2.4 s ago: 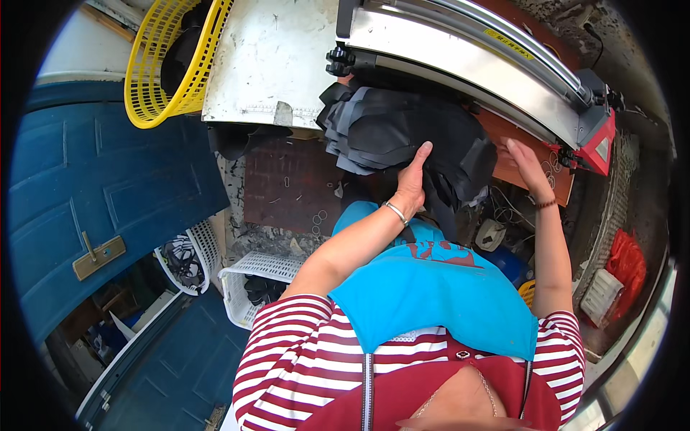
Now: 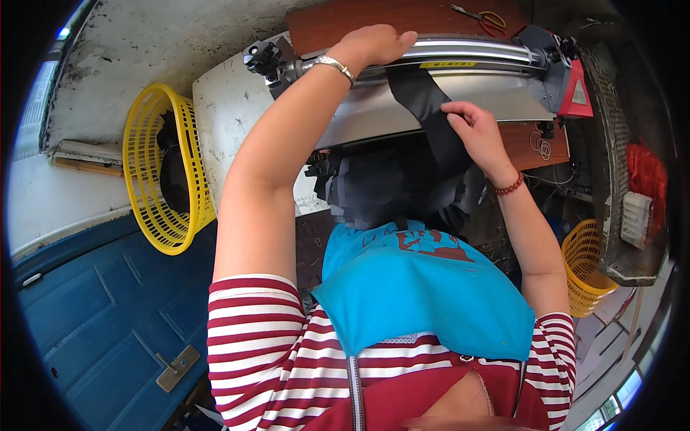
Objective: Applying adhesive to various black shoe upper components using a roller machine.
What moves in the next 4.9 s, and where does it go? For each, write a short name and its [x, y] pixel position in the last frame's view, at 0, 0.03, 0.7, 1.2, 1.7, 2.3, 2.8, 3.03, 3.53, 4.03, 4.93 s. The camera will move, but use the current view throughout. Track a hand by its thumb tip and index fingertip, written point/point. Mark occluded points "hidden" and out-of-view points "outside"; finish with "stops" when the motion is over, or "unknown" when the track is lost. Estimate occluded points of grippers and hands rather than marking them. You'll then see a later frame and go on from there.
black shoe upper piece: [433, 116] [432, 116] [429, 82] hidden hidden hidden hidden hidden hidden hidden hidden
black shoe upper piece: hidden hidden hidden [437, 144] [433, 113] [409, 36] hidden hidden hidden hidden hidden
black shoe upper piece: hidden hidden hidden hidden hidden hidden [430, 132] [426, 122] [409, 88] hidden hidden
black shoe upper piece: hidden hidden hidden hidden hidden hidden hidden hidden hidden [384, 185] [442, 96]
left hand: [411, 39]/[392, 38] [411, 37]/[392, 40] outside unknown
right hand: [450, 118]/[443, 110] [447, 112]/[441, 104] [396, 180]/[393, 161] [442, 133]/[442, 126] [444, 99]/[447, 94] [406, 189]/[409, 182] [428, 101]/[425, 97] [428, 93]/[430, 88] [388, 176]/[385, 156] [396, 179]/[398, 170] [435, 158]/[439, 152]

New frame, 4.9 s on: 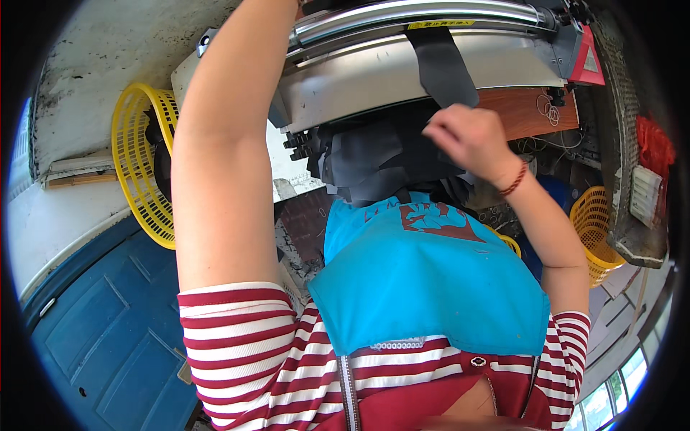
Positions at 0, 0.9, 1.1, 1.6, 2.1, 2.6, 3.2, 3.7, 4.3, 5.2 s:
black shoe upper piece: hidden [391, 134] [436, 121] [428, 82] [403, 38] hidden hidden hidden hidden hidden
black shoe upper piece: hidden hidden hidden hidden hidden hidden [424, 93] [427, 62] outside hidden
black shoe upper piece: hidden hidden hidden hidden hidden hidden hidden hidden [407, 129] [409, 51]
left hand: outside outside outside outside outside outside outside/[353, 12] outside unknown
right hand: [433, 129]/[437, 121] [417, 139]/[421, 128] [436, 103]/[433, 108] [450, 76]/[454, 78] [376, 153]/[372, 135] [371, 151]/[372, 143] [423, 70]/[425, 81] [403, 160]/[403, 144] [411, 131]/[412, 107] [407, 147]/[411, 134]

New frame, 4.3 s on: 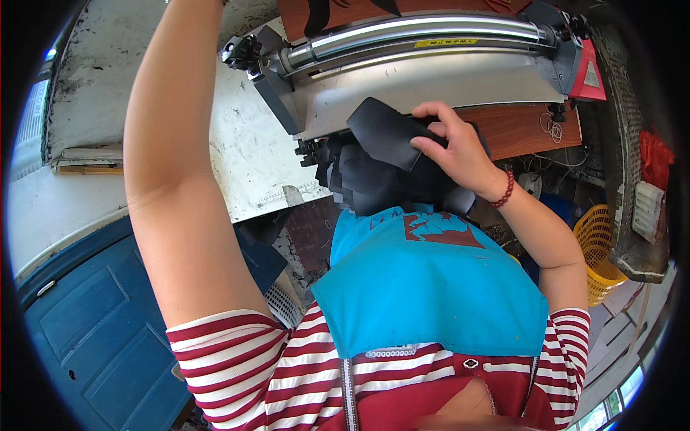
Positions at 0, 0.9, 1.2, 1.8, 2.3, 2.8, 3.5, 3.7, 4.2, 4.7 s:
black shoe upper piece: [412, 142] [417, 68] [390, 10] hidden hidden hidden hidden hidden hidden hidden
small bunch of black shoe upper pieces: hidden hidden hidden [183, 7] [243, 114] [251, 123] stops
black shoe upper piece: hidden hidden hidden hidden [399, 162] [432, 108] [435, 55] [410, 3] outside hidden
black shoe upper piece: hidden hidden hidden hidden hidden hidden hidden hidden [433, 124] [440, 98]
left hand: outside outside outside [158, 14]/outside [259, 182]/[259, 167] [388, 7]/[370, 17] outside outside outside [372, 11]/[368, 14]
right hand: [415, 144]/[417, 121] [412, 159]/[416, 148] [390, 165]/[393, 155] [394, 171]/[395, 162] [423, 159]/[422, 145] [426, 75]/[420, 71] [384, 159]/[389, 147] [383, 160]/[387, 149] [435, 107]/[434, 95] [448, 70]/[449, 62]

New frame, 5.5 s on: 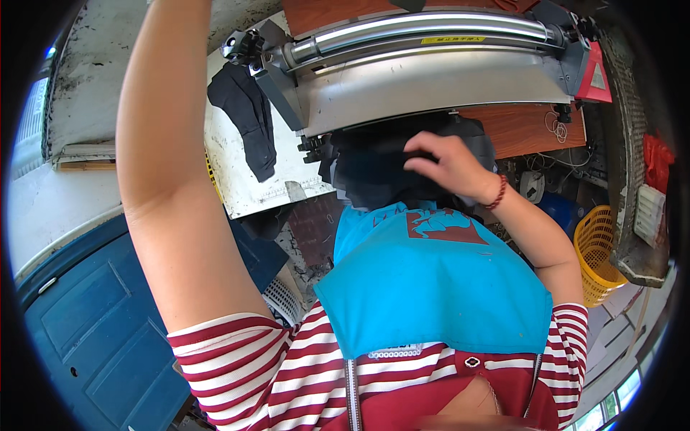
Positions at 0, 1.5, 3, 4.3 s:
right hand: [411, 171]/[412, 160] [406, 140]/[407, 131] [451, 110]/[444, 113] [446, 104]/[431, 94]

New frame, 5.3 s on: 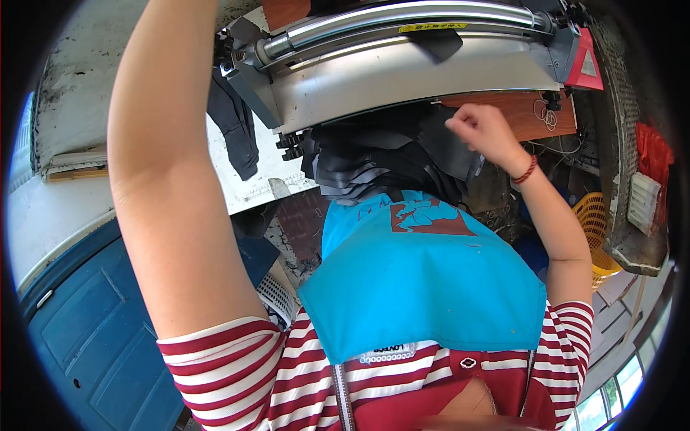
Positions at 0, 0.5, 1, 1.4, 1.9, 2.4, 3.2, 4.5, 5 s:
large stack of black shoe upper pieces: [392, 155] [392, 155] [392, 155] [392, 155] [392, 155] [389, 152] [390, 152] [391, 141] [392, 145]
small bunch of black shoe upper pieces: hidden hidden [213, 103] [231, 113] stops
right hand: [447, 124]/[455, 121] [428, 142]/[423, 110] [431, 145]/[424, 110] [434, 144]/[426, 110] [434, 143]/[423, 110] [430, 137]/[420, 101] [420, 141]/[415, 98] [430, 168]/[410, 134] [429, 175]/[413, 148]

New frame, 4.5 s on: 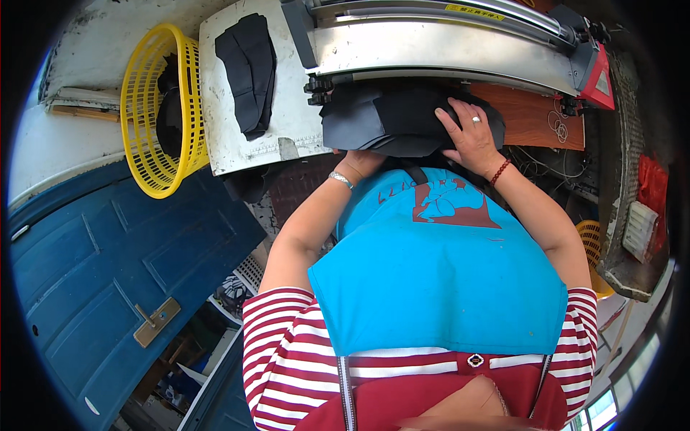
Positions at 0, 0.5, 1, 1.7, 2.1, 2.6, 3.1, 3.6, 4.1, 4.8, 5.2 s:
black shoe upper piece: hidden hidden hidden [388, 106] [459, 87] [461, 64] [455, 21] outside hidden hidden hidden
black shoe upper piece: hidden hidden hidden hidden hidden hidden hidden [395, 115] [440, 68] [446, 22] outside
left hand: [387, 147]/[392, 131] [380, 162]/[386, 145] [337, 131]/[334, 124] [351, 93]/[352, 82] outside outside unknown
right hand: [445, 153]/[434, 112] [444, 160]/[435, 126] [448, 147]/[446, 118] [406, 106]/[405, 95] [466, 70]/[460, 63] [475, 54]/[479, 47] [384, 110]/[386, 95] [408, 106]/[388, 91] [448, 43]/[445, 38] [388, 112]/[390, 107] [413, 98]/[415, 94]

